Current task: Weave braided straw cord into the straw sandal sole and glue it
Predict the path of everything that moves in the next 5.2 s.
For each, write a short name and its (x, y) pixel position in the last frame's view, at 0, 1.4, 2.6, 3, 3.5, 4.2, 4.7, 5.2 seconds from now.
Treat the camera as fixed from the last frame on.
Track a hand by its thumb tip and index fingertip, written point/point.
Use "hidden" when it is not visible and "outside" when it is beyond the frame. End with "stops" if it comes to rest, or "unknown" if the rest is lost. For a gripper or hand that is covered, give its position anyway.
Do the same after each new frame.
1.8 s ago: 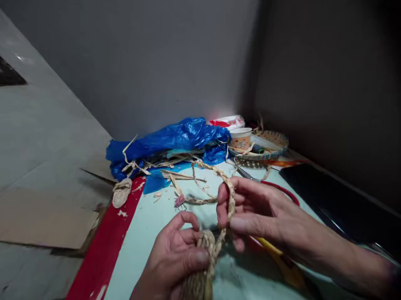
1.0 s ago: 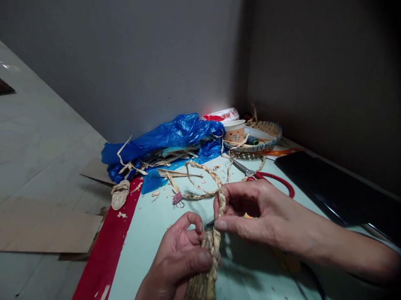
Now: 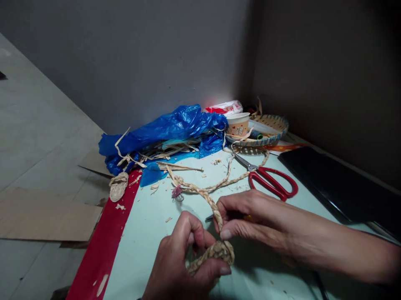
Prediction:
woven straw sandal sole: (212, 256) (194, 246) (189, 208) (182, 201) (184, 213) (197, 214) (189, 211) (191, 212)
braided straw cord: (211, 203) (187, 206) (230, 186) stops
left hand: (224, 262)/(197, 247) (204, 241)/(194, 236) (212, 219)/(201, 200) (198, 199)/(198, 183) (188, 216)/(195, 204) (203, 218)/(204, 212) (198, 214)/(193, 191) (205, 221)/(192, 188)
right hand: (218, 230)/(222, 239) (198, 247)/(195, 236) (238, 224)/(217, 201) (217, 219)/(216, 177) (233, 177)/(236, 184) (223, 215)/(235, 234) (225, 210)/(215, 216) (220, 236)/(224, 259)

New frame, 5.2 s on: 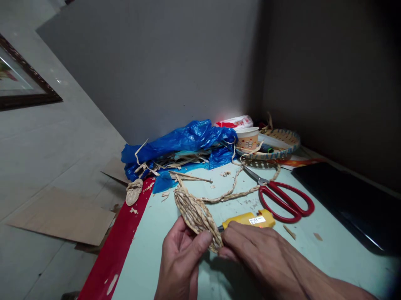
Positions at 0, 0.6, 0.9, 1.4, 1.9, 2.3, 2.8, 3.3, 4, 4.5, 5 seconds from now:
woven straw sandal sole: (197, 217) (194, 213) (205, 211) (212, 220) (208, 211) (210, 220) (201, 209) (177, 182) (209, 173) (208, 184) (211, 185)
left hand: (210, 226)/(200, 196) (215, 229)/(208, 215) (221, 231)/(209, 209) (228, 248)/(212, 212) (217, 226)/(208, 201) (226, 235)/(220, 215) (213, 226)/(184, 191) (158, 176)/(182, 176) (186, 146)/(189, 148) (201, 154)/(198, 160) (191, 156)/(197, 145)
right hand: (224, 243)/(228, 269) (223, 228)/(226, 246) (217, 233)/(249, 257) (213, 236)/(216, 244) (217, 229)/(226, 234) (216, 238)/(224, 248) (216, 226)/(230, 232) (254, 144)/(249, 151) unknown

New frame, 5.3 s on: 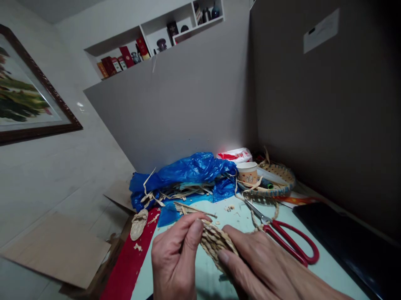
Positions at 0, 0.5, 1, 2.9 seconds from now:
woven straw sandal sole: (217, 244) (220, 236) (218, 240) (201, 249)
braided straw cord: (254, 221) (254, 221) hidden (222, 229)
left hand: (196, 219)/(211, 222) (161, 196)/(164, 185) (183, 207)/(194, 216) (193, 242)/(192, 232)
right hand: (231, 251)/(221, 256) (218, 230)/(230, 253) (221, 241)/(231, 262) (227, 226)/(230, 224)

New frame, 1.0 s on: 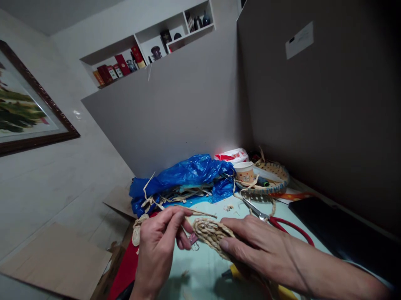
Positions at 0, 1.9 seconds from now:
woven straw sandal sole: (217, 238) (202, 249)
left hand: (183, 208)/(194, 217) (194, 242)/(193, 233)
right hand: (219, 238)/(231, 258) (227, 225)/(229, 223)

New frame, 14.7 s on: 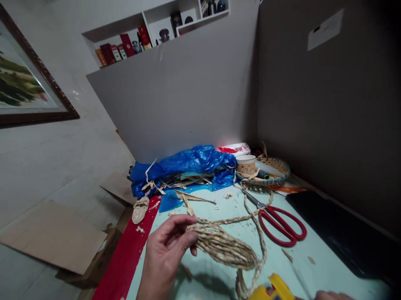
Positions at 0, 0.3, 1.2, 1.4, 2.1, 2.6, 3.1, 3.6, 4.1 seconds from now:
woven straw sandal sole: (222, 246) (244, 267) (229, 259) (231, 266) (233, 267) (239, 275) (231, 261) (235, 248) (241, 249)
braided straw cord: (241, 219) (241, 219) (229, 211) (229, 211) (233, 213) (236, 214) (240, 213) stops
left hand: (199, 229)/(196, 223) (215, 240)/(210, 233) (217, 242)/(214, 235) (221, 246)/(216, 238) (215, 241)/(216, 243) (217, 240)/(216, 246) (213, 235)/(210, 237) (225, 246)/(217, 229) (219, 242)/(236, 229)

